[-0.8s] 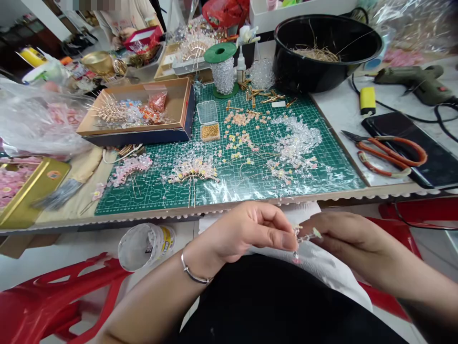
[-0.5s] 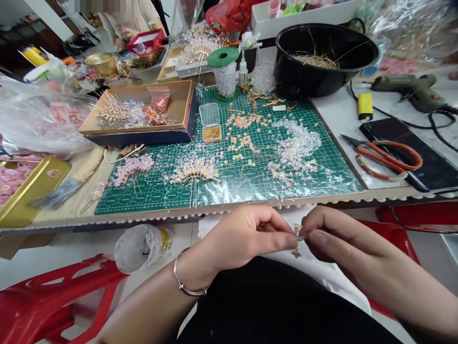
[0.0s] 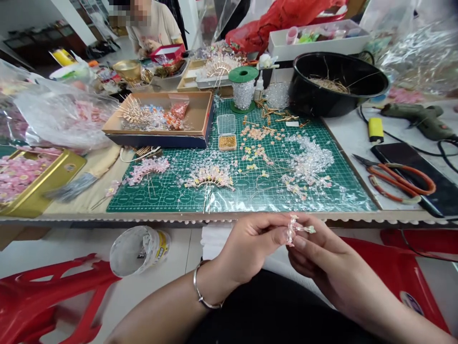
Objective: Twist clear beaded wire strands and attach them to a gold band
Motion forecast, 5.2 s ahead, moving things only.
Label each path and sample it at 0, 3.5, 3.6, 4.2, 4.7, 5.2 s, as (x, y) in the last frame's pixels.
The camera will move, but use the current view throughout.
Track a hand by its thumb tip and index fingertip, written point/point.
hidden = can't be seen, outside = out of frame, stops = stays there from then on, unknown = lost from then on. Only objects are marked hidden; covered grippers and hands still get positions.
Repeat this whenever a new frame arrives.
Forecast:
beaded wire sprig with clear bead strand: (294, 230) (217, 242) (216, 244) (221, 215) (290, 220) (334, 251)
left hand: (302, 234)/(299, 236) (229, 253)/(254, 265) (233, 253)/(255, 263) (230, 223)/(235, 229) (304, 228)/(305, 237) (346, 260)/(336, 271)
right hand: (294, 231)/(285, 221) (167, 118)/(173, 119) (162, 106)/(167, 108) unknown

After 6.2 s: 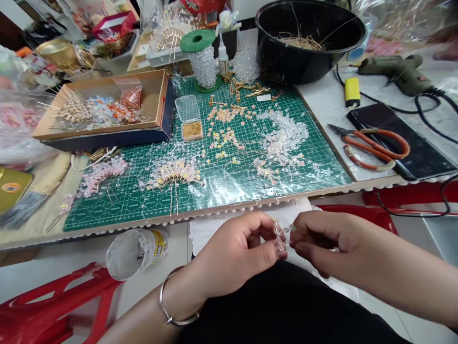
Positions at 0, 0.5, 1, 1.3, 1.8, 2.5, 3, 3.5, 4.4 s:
beaded wire sprig with clear bead strand: (281, 237) (269, 221) (267, 227) (268, 230) (267, 235) (274, 232) (270, 225) (263, 220) (243, 208)
left hand: (288, 247)/(283, 244) (285, 231)/(277, 240) (294, 254)/(275, 243) (292, 244)/(272, 246) (297, 251)/(270, 252) (301, 244)/(282, 253) (291, 247)/(278, 245) (282, 238)/(266, 240) (242, 209)/(257, 217)
right hand: (293, 252)/(302, 257) (289, 241)/(299, 255) unknown

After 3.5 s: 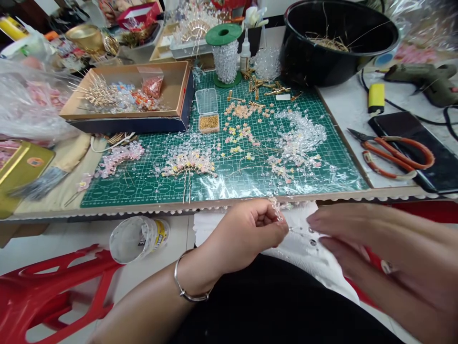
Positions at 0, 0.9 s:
beaded wire sprig with clear bead strand: (279, 213) (257, 201)
left hand: (298, 232)/(279, 233) (258, 201)/(272, 211)
right hand: (331, 238)/(311, 228) (317, 236)/(321, 251)

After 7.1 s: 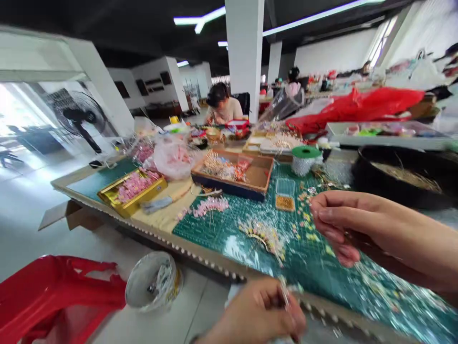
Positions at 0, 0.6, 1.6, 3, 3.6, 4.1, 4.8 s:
beaded wire sprig with clear bead strand: (288, 294) outside outside (397, 339) (370, 329) (358, 293) outside
left hand: (316, 330)/(291, 323) outside outside outside outside (363, 298)/(369, 314) outside
right hand: (307, 211)/(319, 227) outside outside outside outside outside outside

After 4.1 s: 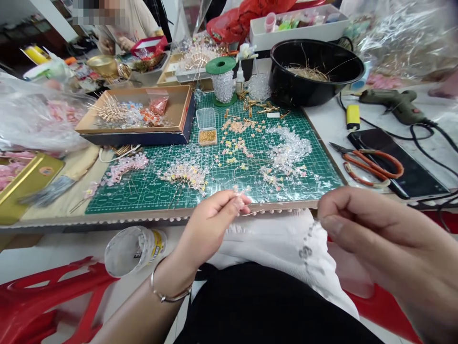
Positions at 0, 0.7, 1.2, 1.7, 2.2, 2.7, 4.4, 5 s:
beaded wire sprig with clear bead strand: (242, 197) (275, 235) (274, 237) (281, 231) (286, 239) (283, 249) (285, 228) (285, 238)
left hand: (245, 199)/(252, 207) (276, 232)/(270, 254) (261, 245)/(274, 260) (288, 239)/(276, 263) (284, 252)/(270, 274) (265, 239)/(275, 248) (238, 241)/(249, 234) (283, 242)/(281, 251)
right hand: (318, 214)/(324, 233) (288, 230)/(282, 238) (294, 244)/(283, 251) (301, 248)/(292, 258) (286, 245)/(289, 253) (278, 250)/(300, 262) (300, 240)/(288, 238) (296, 252)/(284, 253)

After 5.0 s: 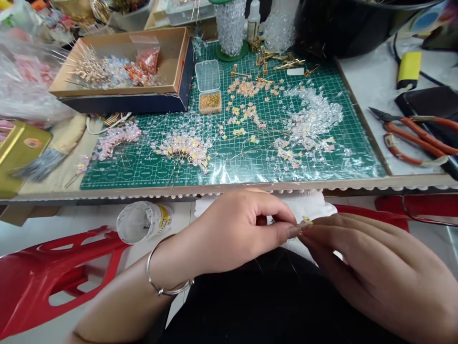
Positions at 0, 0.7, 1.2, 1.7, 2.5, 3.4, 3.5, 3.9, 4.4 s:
beaded wire sprig with clear bead strand: (304, 226) (285, 206) (282, 195) (296, 221) (288, 208) (281, 195) (281, 194) (281, 192) (303, 252)
left hand: (304, 232)/(299, 240) (289, 213)/(276, 213) (279, 196)/(268, 204) (291, 220)/(278, 226) (288, 213)/(277, 217) (281, 198)/(275, 208) (282, 197)/(275, 205) (281, 189)/(266, 201) (315, 252)/(292, 251)

